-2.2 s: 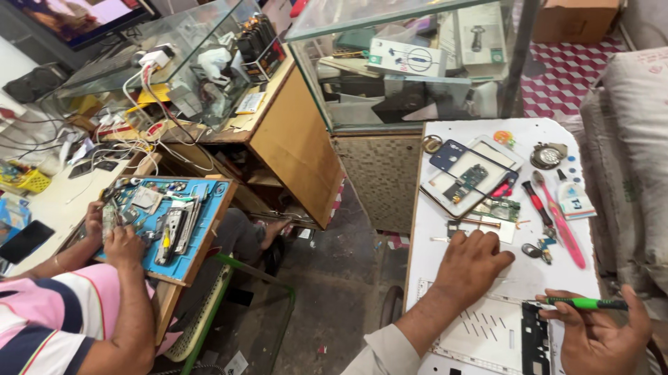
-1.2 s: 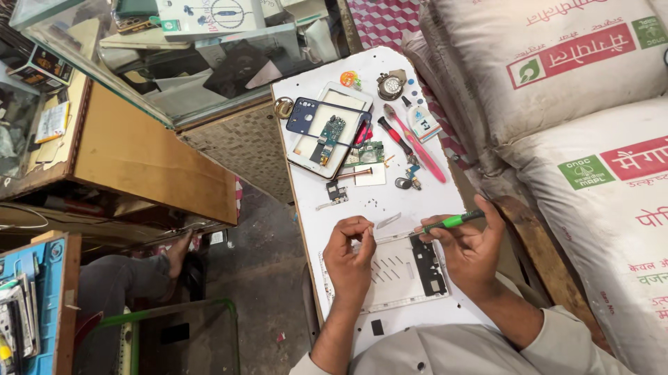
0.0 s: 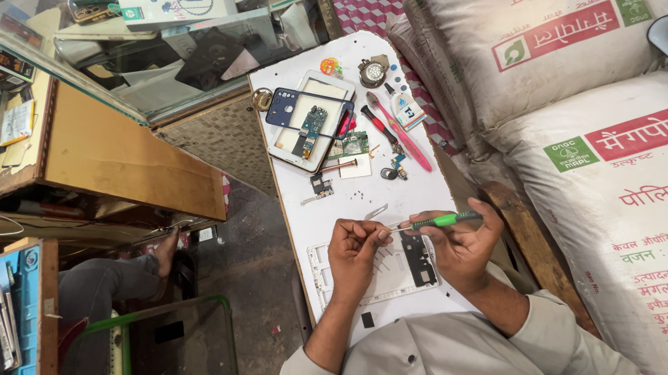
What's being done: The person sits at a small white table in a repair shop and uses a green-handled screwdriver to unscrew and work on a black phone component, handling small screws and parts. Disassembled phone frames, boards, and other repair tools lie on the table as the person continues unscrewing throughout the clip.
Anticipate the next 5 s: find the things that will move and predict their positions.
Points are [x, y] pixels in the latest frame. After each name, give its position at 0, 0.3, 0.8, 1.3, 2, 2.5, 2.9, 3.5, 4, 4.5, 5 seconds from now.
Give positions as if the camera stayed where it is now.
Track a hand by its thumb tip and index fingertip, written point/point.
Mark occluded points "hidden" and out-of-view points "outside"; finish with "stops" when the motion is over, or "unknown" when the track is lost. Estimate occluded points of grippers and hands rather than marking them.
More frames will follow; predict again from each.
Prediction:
green and black screwdriver: [440, 220] [440, 220] [440, 220] [438, 215] [443, 194] [442, 195] [447, 204] [441, 220] [427, 214] [426, 215] [428, 196]
left hand: [379, 231]/[362, 234] [379, 230]/[361, 234] [380, 229]/[359, 236] [382, 224]/[369, 225] [387, 221]/[383, 222] [392, 225]/[386, 226] [401, 230]/[395, 228] [403, 244]/[410, 224] [394, 244]/[407, 220] [396, 244]/[409, 222] [396, 236]/[400, 223]
right hand: [427, 229]/[464, 201] [427, 228]/[463, 200] [426, 230]/[462, 203] [426, 224]/[460, 200] [422, 194]/[415, 190] [413, 194]/[406, 191] [446, 176]/[420, 197] [438, 227]/[444, 211] [423, 218]/[432, 199] [424, 220]/[432, 202] [419, 200]/[419, 179]

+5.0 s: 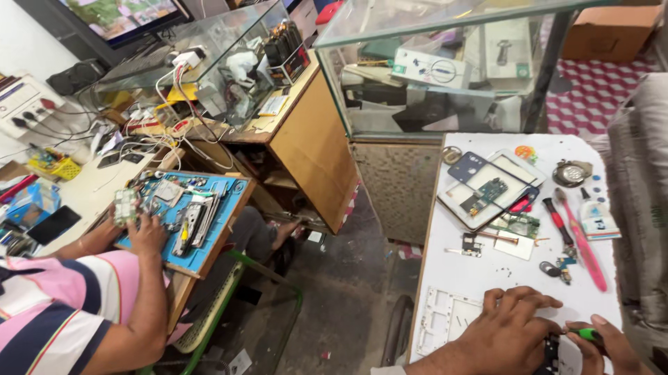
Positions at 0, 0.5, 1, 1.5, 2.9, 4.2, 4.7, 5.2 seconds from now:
left hand: [536, 347]/[546, 337] [540, 340]/[552, 326] [539, 329]/[541, 323] [537, 326]/[536, 324] [537, 324]/[535, 323] [535, 323]/[537, 310] stops
right hand: [569, 330]/[580, 308] [569, 336]/[593, 323] [572, 335]/[587, 310] [569, 331]/[588, 307] [573, 334]/[585, 300] [567, 339]/[601, 314] [570, 344]/[589, 316] [565, 340]/[586, 313]

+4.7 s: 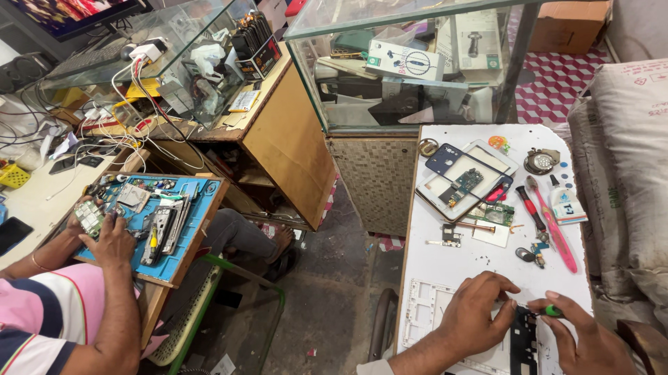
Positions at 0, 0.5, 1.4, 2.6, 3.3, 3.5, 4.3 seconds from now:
green and black screwdriver: [551, 310] [552, 309] [555, 309] [557, 325] [545, 321] [540, 321] [552, 324]
left hand: [513, 305]/[514, 293] [513, 306]/[515, 295] [513, 305]/[514, 296] [497, 299]/[510, 298] [474, 289]/[481, 293] [458, 275]/[463, 281] [476, 275]/[475, 265]
right hand: [543, 323]/[560, 295] [540, 319]/[558, 293] [540, 321]/[563, 293] [551, 328]/[564, 311] [553, 333]/[549, 306] [550, 333]/[547, 311] [548, 333]/[563, 308]

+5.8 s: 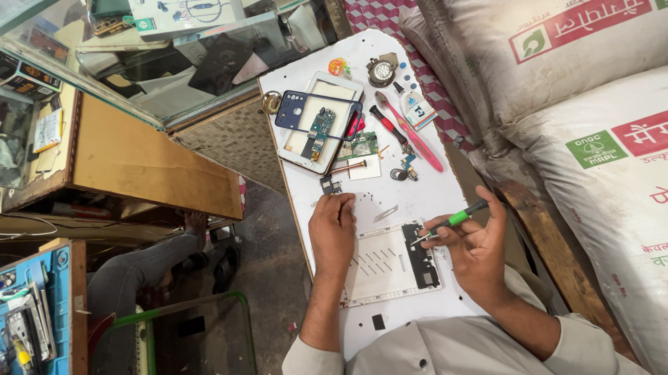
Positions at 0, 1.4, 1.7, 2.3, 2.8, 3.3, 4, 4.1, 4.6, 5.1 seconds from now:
green and black screwdriver: [455, 219] [453, 201] [453, 199] [453, 198] [453, 200] [452, 202] [469, 195] stops
left hand: [350, 202]/[352, 200] [358, 192]/[353, 194] [357, 192]/[351, 194] [350, 200]/[350, 189] [373, 204]/[378, 205] [380, 203]/[384, 204] [400, 214]/[399, 203] [402, 214]/[401, 204] [408, 218]/[405, 209] [408, 217]/[405, 210]
right hand: [442, 229]/[475, 187] [439, 200]/[471, 171] [441, 198]/[470, 170] [444, 196]/[471, 166] [443, 200]/[469, 167] [441, 204]/[469, 168] [449, 189]/[443, 187] [449, 185]/[437, 186] [460, 170]/[427, 186] [446, 183]/[431, 184]

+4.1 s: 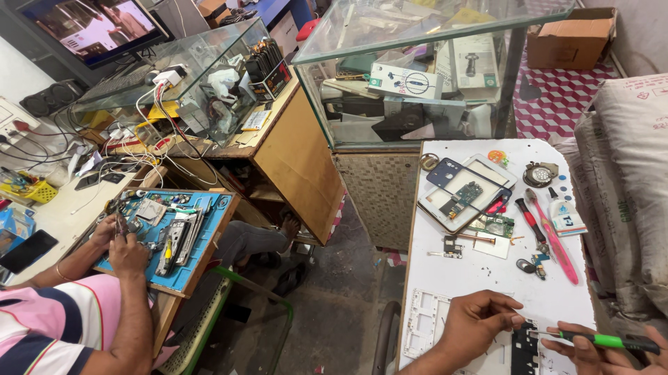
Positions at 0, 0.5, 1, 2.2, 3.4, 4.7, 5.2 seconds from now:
left hand: [517, 316]/[518, 306] [522, 324]/[520, 314] [522, 323]/[520, 314] [524, 324]/[522, 319] [524, 327]/[521, 323] [531, 336]/[525, 332] [533, 338]/[527, 334]
right hand: [577, 317]/[558, 313] [598, 307]/[547, 306] [575, 313]/[551, 307] [617, 313]/[566, 324] [597, 316]/[565, 301] [597, 307]/[564, 303] [585, 307]/[560, 314]

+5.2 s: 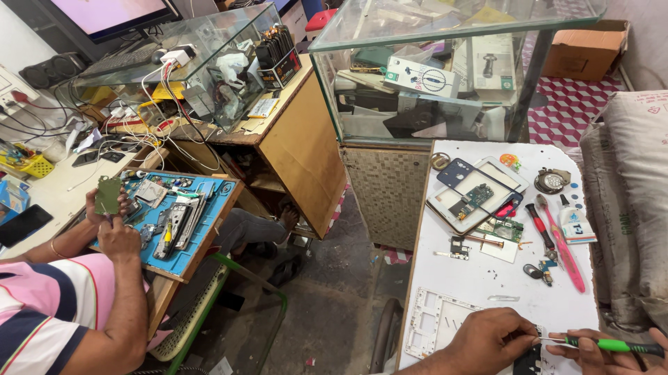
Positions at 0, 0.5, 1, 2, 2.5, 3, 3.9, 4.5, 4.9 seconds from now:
green and black screwdriver: [608, 345] [609, 348] [601, 349] [585, 340] [587, 341] [590, 341] [597, 339] stops
right hand: [586, 315]/[560, 321] [594, 308]/[548, 316] [573, 309]/[540, 309] [542, 304]/[530, 297] [537, 307]/[529, 298] [544, 308]/[532, 300] [538, 305]/[514, 310] [553, 304]/[537, 297] [554, 308]/[539, 299]

